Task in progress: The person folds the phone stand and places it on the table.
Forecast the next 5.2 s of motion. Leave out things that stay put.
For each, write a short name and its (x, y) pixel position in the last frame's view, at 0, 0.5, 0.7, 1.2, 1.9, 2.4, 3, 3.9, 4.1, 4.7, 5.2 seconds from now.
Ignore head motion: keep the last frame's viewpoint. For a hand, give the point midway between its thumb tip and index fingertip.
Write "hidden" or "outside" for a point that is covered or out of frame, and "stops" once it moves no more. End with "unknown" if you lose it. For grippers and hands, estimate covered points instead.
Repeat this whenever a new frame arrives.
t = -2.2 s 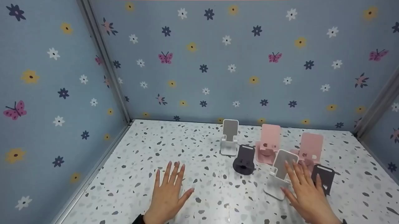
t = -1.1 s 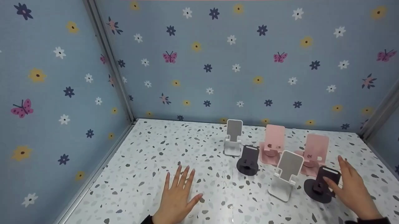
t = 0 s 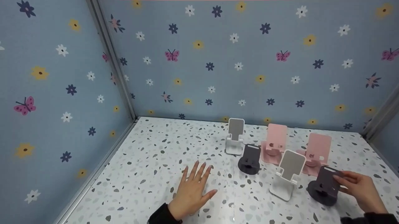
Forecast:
dark gray phone stand with round base: (325, 186) (333, 179) (328, 173) (288, 170) (250, 175) (247, 171) (247, 174) (244, 174) stops
left hand: (209, 175) (209, 174) (214, 172) (232, 165) (240, 173) (234, 168) (232, 168) (230, 165) stops
right hand: (331, 170) (338, 164) (336, 159) (295, 156) (257, 161) (255, 164) (252, 168) (246, 170) (246, 170) (245, 160) (241, 166)

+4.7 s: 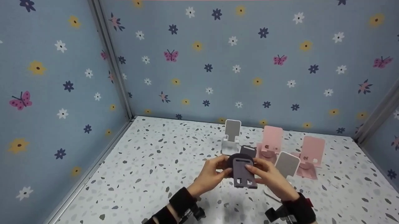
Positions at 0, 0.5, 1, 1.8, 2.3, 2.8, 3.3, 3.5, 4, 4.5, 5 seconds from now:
dark gray phone stand with round base: (242, 170) (239, 172) (239, 174) (237, 177) (236, 179) (231, 174) (206, 162) (196, 162) (181, 170) stops
left hand: (229, 165) (228, 165) (230, 170) (229, 172) (228, 174) (223, 170) (199, 157) (189, 157) (176, 165) (172, 164) (170, 165)
right hand: (241, 160) (237, 166) (237, 169) (235, 172) (234, 173) (237, 161) (248, 164) (250, 167) (248, 171) stops

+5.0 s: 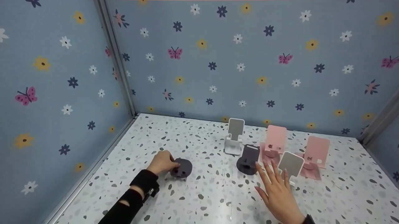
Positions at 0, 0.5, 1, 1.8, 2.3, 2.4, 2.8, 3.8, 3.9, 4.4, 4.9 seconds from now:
dark gray phone stand with round base: (248, 160) (248, 160) (248, 160) (248, 160) (248, 160) (248, 160) (248, 158) (243, 155) (243, 155) (240, 158) (234, 166)
left hand: (172, 162) (171, 161) (175, 154) (204, 155) (209, 160) (210, 161) (210, 164) (214, 162) (214, 161) (218, 163) (220, 165)
right hand: (250, 172) (249, 171) (246, 171) (252, 158) (254, 155) (254, 154) (251, 155) (243, 155) (242, 156) (239, 160) (234, 165)

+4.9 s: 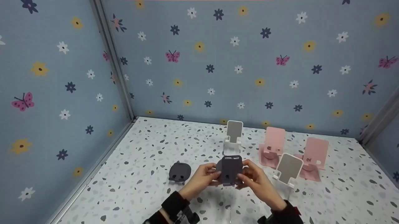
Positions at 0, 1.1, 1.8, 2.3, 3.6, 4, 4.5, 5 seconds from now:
dark gray phone stand with round base: (230, 170) (233, 172) (233, 174) (234, 175) (235, 174) (231, 178) (230, 181) (231, 182)
left hand: (218, 168) (220, 168) (220, 164) (220, 166) (225, 169) (222, 175) (223, 178) (224, 179)
right hand: (232, 168) (238, 169) (236, 173) (236, 171) (235, 167) (230, 171) (230, 173) (230, 176)

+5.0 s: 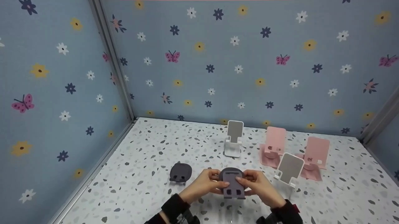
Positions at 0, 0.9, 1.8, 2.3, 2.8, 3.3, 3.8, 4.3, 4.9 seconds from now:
dark gray phone stand with round base: (232, 182) (227, 184) (213, 180) (207, 177) stops
left hand: (225, 179) (222, 179) (192, 150) (193, 149) (194, 151) (195, 152) (196, 153) (197, 153) (194, 155)
right hand: (231, 177) (229, 179) (213, 173) (207, 170) (206, 166) (207, 162) (205, 162) (203, 164) (214, 163)

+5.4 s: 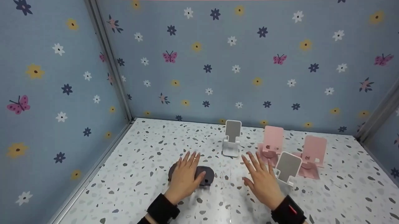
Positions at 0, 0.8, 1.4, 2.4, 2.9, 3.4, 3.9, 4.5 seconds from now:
white phone stand with gray pad: (286, 173) (286, 173) (286, 173) (283, 176) (278, 175) (261, 176) (248, 176) (242, 175)
right hand: (238, 164) (272, 159) (292, 161) (287, 164) (280, 160) (263, 160) (250, 159) (244, 159)

